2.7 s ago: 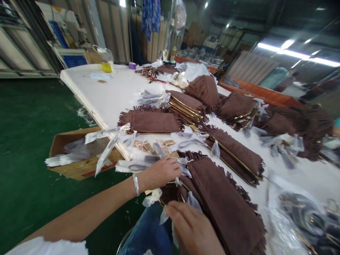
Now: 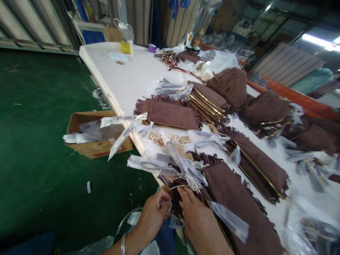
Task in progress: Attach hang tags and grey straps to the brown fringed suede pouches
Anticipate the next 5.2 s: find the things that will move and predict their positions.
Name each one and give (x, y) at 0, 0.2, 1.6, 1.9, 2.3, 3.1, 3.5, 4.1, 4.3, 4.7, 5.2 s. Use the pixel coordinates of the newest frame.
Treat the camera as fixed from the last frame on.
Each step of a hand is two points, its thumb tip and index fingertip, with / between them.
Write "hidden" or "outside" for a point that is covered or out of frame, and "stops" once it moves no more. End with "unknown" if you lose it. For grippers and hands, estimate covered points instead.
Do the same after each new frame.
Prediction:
kraft hang tag with white string: (166, 191) (173, 180) (167, 177) stops
kraft hang tag with white string: hidden hidden (183, 140) (186, 140) (208, 134) (247, 189) (231, 200) (215, 205) (214, 204) (212, 203) (210, 198)
right hand: (188, 207)/(178, 188) (190, 203)/(180, 178) (189, 143)/(188, 138) (191, 143)/(193, 142) (209, 135)/(208, 140) (244, 192)/(239, 195) (222, 223)/(217, 203) (188, 223)/(185, 227) (186, 215)/(182, 217) (185, 208)/(180, 209) (182, 202)/(178, 206)

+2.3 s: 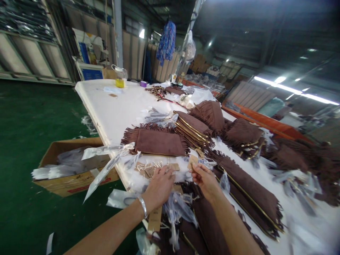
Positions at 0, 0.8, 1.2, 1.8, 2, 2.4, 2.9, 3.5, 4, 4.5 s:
kraft hang tag with white string: (193, 163) (236, 228) (222, 246) outside outside (204, 254) (201, 246) (197, 245) (197, 245) (185, 236)
left hand: (173, 183)/(177, 177) (202, 246)/outside outside outside outside/(156, 253) unknown
right hand: (193, 165)/(194, 169) (233, 232)/(231, 237) outside/(209, 254) outside outside outside outside outside (163, 254)/outside (162, 250)/(156, 251)

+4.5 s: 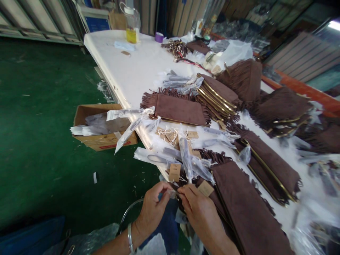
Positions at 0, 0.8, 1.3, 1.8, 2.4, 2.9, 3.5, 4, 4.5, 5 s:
brown fringed suede pouch: (249, 207) (249, 207) (249, 207) (249, 207) (249, 207) (249, 207) (249, 207) (249, 207) (247, 210) (255, 220)
kraft hang tag with white string: (206, 188) (205, 186) (205, 188) (199, 190) hidden hidden hidden hidden hidden hidden
left hand: (171, 190)/(173, 194) (179, 193)/(180, 194) (177, 193)/(176, 196) (177, 196)/(178, 199) (183, 202)/(188, 194) (168, 191)/(168, 190) (202, 222)/(211, 211) (216, 221)/(220, 214) (217, 198)/(219, 197) (200, 215)/(215, 209)
right hand: (185, 194)/(178, 194) (185, 192)/(181, 196) (186, 192)/(181, 194) (196, 193)/(197, 179) (186, 197)/(175, 184) (193, 198)/(187, 199) (243, 221)/(232, 198) outside/(247, 229) (223, 235)/(223, 229) outside/(245, 252)

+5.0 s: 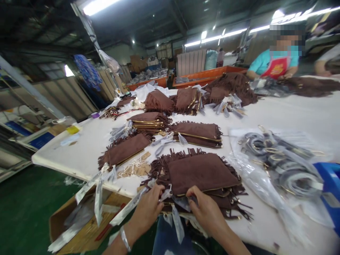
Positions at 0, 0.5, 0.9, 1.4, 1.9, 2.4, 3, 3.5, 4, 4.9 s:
brown fringed suede pouch: (199, 174) (196, 174) (195, 174) (198, 170) (206, 165) (221, 165) (253, 172) (311, 185) stops
left hand: (159, 203)/(165, 190) (170, 220)/(176, 208) (162, 194)/(168, 187) (184, 199)/(190, 186) (197, 180)/(194, 183) (193, 170)/(193, 171) unknown
right hand: (194, 202)/(189, 198) (194, 201)/(194, 199) (195, 201)/(193, 199) (225, 192)/(221, 191) (219, 191)/(213, 187) (213, 184)/(211, 171) outside/(328, 225) (329, 241)/(323, 241) (326, 243)/(321, 244) outside

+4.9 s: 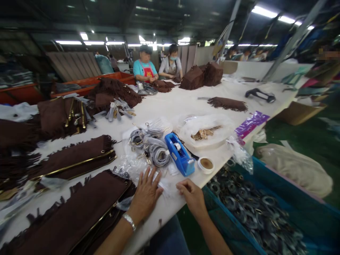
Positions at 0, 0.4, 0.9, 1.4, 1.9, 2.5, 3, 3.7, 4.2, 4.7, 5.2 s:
left hand: (160, 188)/(162, 174) (160, 188)/(161, 173) (161, 188)/(160, 172) (160, 188)/(160, 173) (161, 188)/(159, 173) (162, 189)/(159, 174) (162, 189)/(159, 174) (162, 189)/(159, 175) (161, 190)/(158, 175) (128, 202)/(140, 196) outside
right hand: (179, 185)/(178, 189) (184, 181)/(182, 187) (187, 184)/(186, 186) (188, 182)/(188, 188) (180, 210)/(181, 219) (199, 190)/(200, 194) (194, 199)/(194, 203) (198, 201)/(200, 209) (217, 196)/(217, 198) (150, 208)/(153, 208) (104, 245)/(116, 241)

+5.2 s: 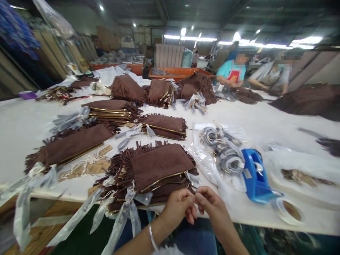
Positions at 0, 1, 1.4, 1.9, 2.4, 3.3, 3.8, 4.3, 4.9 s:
brown fringed suede pouch: (159, 165) (157, 160) (159, 157) (159, 157) (155, 157) (159, 156) (149, 157) (154, 155) (158, 162)
left hand: (195, 196)/(193, 203) (143, 177)/(146, 176) (142, 170)/(146, 165) (141, 170)/(144, 167) (138, 177)/(146, 171) (142, 172)/(144, 176) unknown
right hand: (194, 192)/(194, 196) (166, 183)/(164, 186) (155, 167)/(154, 169) (151, 172)/(151, 174) (151, 173)/(148, 175) (149, 176)/(147, 177) (157, 172)/(157, 170) (135, 176)/(142, 174) (165, 179)/(163, 182)

